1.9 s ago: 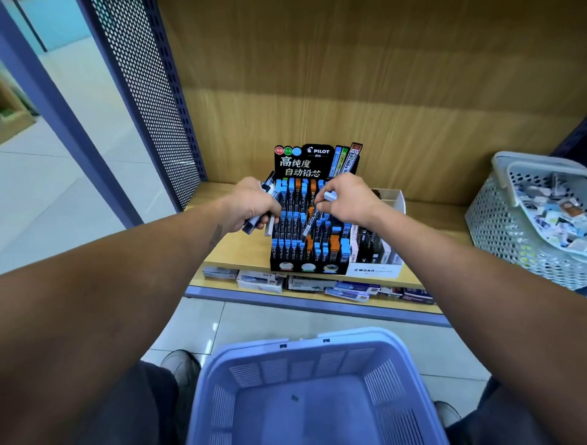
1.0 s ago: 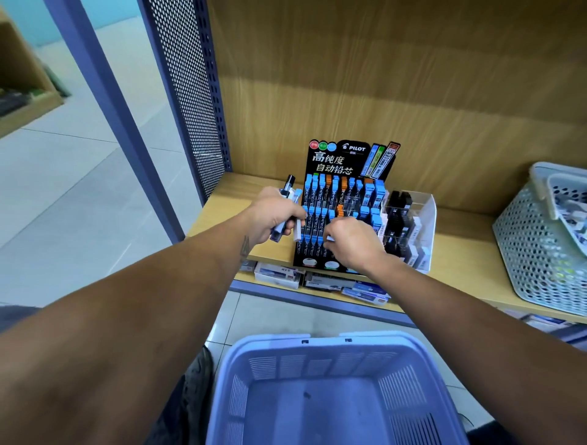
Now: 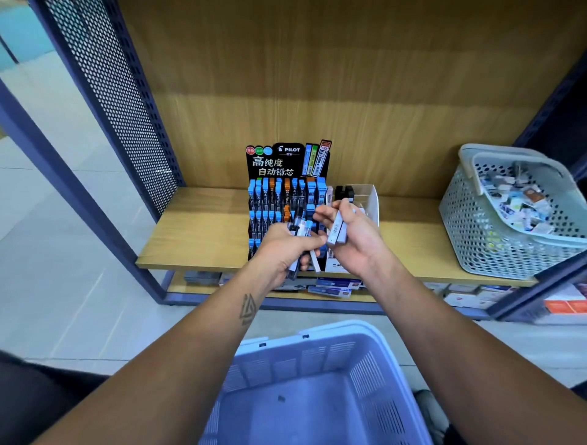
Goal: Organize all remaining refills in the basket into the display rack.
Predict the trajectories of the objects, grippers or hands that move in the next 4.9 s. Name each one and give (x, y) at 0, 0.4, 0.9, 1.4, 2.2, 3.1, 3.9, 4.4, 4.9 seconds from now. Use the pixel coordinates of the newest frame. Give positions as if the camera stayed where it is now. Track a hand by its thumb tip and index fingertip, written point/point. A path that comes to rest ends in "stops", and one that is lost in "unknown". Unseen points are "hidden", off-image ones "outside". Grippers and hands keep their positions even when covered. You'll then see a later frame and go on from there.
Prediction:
bunch of assorted lead refill cases: (296, 243) (302, 243) (311, 244) (329, 237) (331, 242) (330, 243) (327, 236) (321, 234) (335, 234)
pale blue refill case: (335, 228) (332, 221) (354, 223) (369, 241) (383, 243) hidden hidden (375, 247) (375, 247)
pale blue refill case: (343, 232) (353, 226) (385, 221) (387, 230) hidden (378, 236) (364, 211) (359, 218) (365, 214)
white refill case: (315, 260) (322, 258) (331, 251) (345, 248) (347, 252) (346, 255) (346, 248) (342, 243) (355, 241)
left hand: (323, 240)/(317, 242) (330, 244)/(326, 243) (338, 236)/(337, 236) (357, 231)/(351, 238) (351, 238)/(343, 241) (353, 243)/(345, 241) (352, 232)/(349, 232) (346, 227)/(338, 226) (355, 225)/(353, 227)
right hand: (342, 200)/(331, 205) (349, 193)/(334, 200) (353, 219)/(353, 214) (360, 236)/(361, 233) (385, 231)/(382, 227) (374, 219)/(364, 215) (361, 215)/(354, 216) (373, 224)/(369, 217) (378, 210)/(377, 204)

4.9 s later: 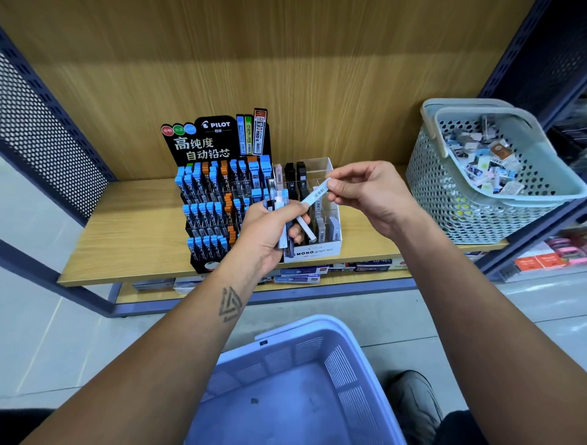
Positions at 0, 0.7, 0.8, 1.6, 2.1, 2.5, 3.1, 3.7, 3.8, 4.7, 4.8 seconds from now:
bunch of assorted lead refill cases: (282, 223) (275, 222) (274, 222) (272, 222) (268, 220) (267, 223) (262, 222) (260, 223) (258, 222) (267, 217) (268, 216)
pale blue refill case: (315, 195) (321, 185) (327, 173) (328, 200) hidden hidden hidden hidden hidden hidden hidden
white refill case: (306, 228) (295, 225) (294, 224) (293, 228) (289, 227) (288, 230) (284, 229) (280, 230) (280, 227) (305, 209) (305, 211)
left hand: (305, 209)/(302, 213) (295, 207)/(291, 210) (293, 206)/(288, 208) (293, 208)/(287, 210) (290, 208)/(287, 208) (289, 211)/(285, 210) (285, 209)/(279, 211) (282, 210)/(275, 210) (277, 211)/(270, 210) (289, 216)/(283, 207) (290, 213)/(284, 207)
right hand: (329, 189)/(328, 181) (334, 171)/(333, 165) (341, 161)/(340, 155) (338, 193)/(335, 190) (319, 199)/(307, 187) (335, 202)/(324, 186) (319, 205)/(306, 187) (314, 198)/(303, 185) (293, 198)/(287, 200) (311, 218)/(310, 207) (310, 220)/(312, 208)

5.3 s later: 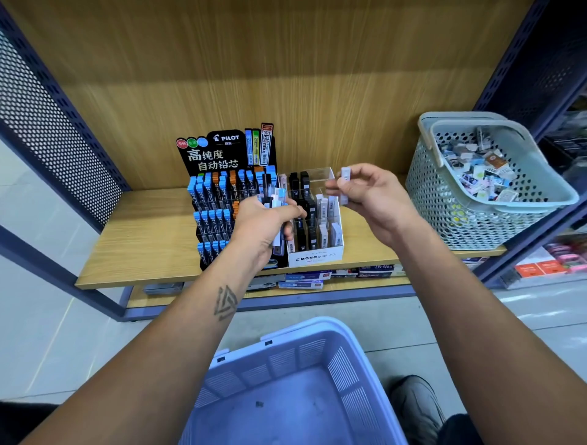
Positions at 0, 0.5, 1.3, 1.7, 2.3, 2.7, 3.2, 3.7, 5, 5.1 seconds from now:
bunch of assorted lead refill cases: (276, 218) (285, 229) (270, 200) (272, 203) (272, 203) (270, 204) (269, 204) (270, 205) (265, 217) (265, 217)
white refill case: (345, 184) (315, 208) (321, 169) (315, 174) (313, 184) (313, 180) (313, 180) (313, 180) (313, 180) hidden
left hand: (300, 217)/(293, 211) (308, 233)/(306, 228) (287, 196)/(277, 195) (292, 201)/(287, 200) (291, 202)/(287, 200) (290, 202)/(286, 198) (290, 203)/(287, 200) (291, 204)/(289, 201) (288, 213)/(281, 211) (289, 213)/(281, 210)
right hand: (334, 190)/(334, 182) (322, 205)/(320, 196) (326, 158)/(324, 152) (320, 163)/(315, 161) (319, 172)/(314, 173) (329, 170)/(323, 169) (320, 199)/(326, 202) (328, 199)/(323, 198) (323, 204)/(306, 197) (322, 203)/(304, 192)

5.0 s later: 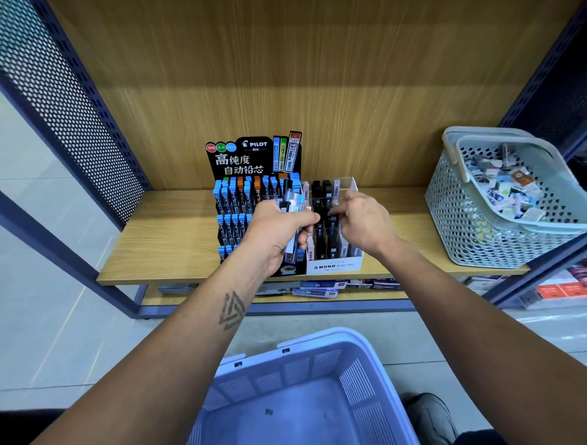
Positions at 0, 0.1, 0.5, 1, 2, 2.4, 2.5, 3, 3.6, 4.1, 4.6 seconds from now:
bunch of assorted lead refill cases: (291, 225) (290, 224) (283, 222) (281, 223) (295, 252) (296, 242) (299, 240) (306, 234) (289, 215) (297, 219) (294, 234)
pale translucent refill case: hidden hidden hidden hidden (322, 215) (330, 217) (332, 213) (338, 208) (344, 178) (337, 190) hidden
light blue refill case: hidden hidden hidden hidden (286, 262) (292, 254) (295, 253) (303, 249) (291, 226) (299, 231) (293, 248)
left hand: (314, 222)/(306, 220) (315, 221)/(306, 218) (305, 219)/(297, 215) (305, 219)/(296, 214) (317, 251)/(326, 242) (322, 235)/(323, 234) (325, 233)/(326, 231) (329, 227)/(322, 226) (312, 207)/(311, 208) (320, 211)/(319, 213) (328, 223)/(316, 224)
right hand: (346, 214)/(329, 206) (345, 212)/(327, 201) (342, 220)/(327, 200) (339, 216)/(322, 198) (331, 209)/(328, 204) (340, 207)/(335, 199) (343, 211)/(336, 197) (346, 201)/(345, 194) (351, 170)/(348, 163) (344, 183)/(341, 179) (323, 198)/(319, 196)

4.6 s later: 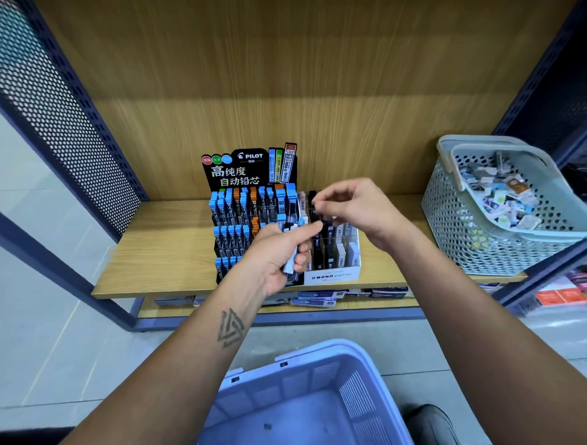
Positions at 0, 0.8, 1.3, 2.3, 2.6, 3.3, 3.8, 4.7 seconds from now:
bunch of assorted lead refill cases: (290, 246) (297, 270) (283, 240) (311, 225) (298, 224) (303, 243) (298, 261) (286, 232)
light blue refill case: (290, 260) (298, 259) (322, 234) (333, 220) (364, 205) (352, 223) hidden hidden
black refill case: hidden hidden hidden (309, 208) (295, 208) (303, 222) (306, 233) (352, 189)
left hand: (324, 235)/(313, 235) (306, 211)/(316, 248) (313, 236)/(300, 235) (335, 236)/(322, 225) (326, 226)/(307, 225) (327, 243)/(319, 247) (319, 262)/(318, 257) (305, 217)/(302, 222)
right hand: (319, 210)/(315, 207) (313, 250)/(306, 236) (336, 239)/(330, 231) (335, 224)/(334, 211) (370, 203)/(371, 200) (361, 215)/(357, 213) (310, 214)/(309, 211) (365, 182)/(366, 174)

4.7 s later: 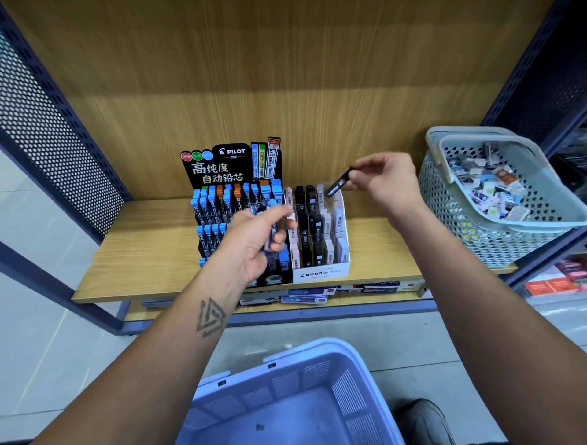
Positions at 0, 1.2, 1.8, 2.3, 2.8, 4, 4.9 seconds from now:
bunch of assorted lead refill cases: (271, 229) (281, 240) (283, 252) (250, 253) (176, 263) (200, 266) (209, 266)
black refill case: (338, 184) (331, 197) hidden hidden (322, 194) stops
clear refill case with blue cap: hidden (288, 235) (293, 237) (284, 221) (246, 221) (252, 233) hidden
left hand: (289, 214)/(287, 219) (295, 205)/(299, 217) (298, 213)/(305, 239) (265, 236)/(264, 238) (191, 244)/(195, 243) (212, 252)/(218, 249) (224, 247)/(229, 243)
right hand: (351, 177)/(352, 168) (338, 185)/(331, 182) (300, 223)/(298, 221) (293, 200)/(294, 197) (248, 208)/(248, 207) (248, 219)/(249, 222) (288, 171)/(284, 163)

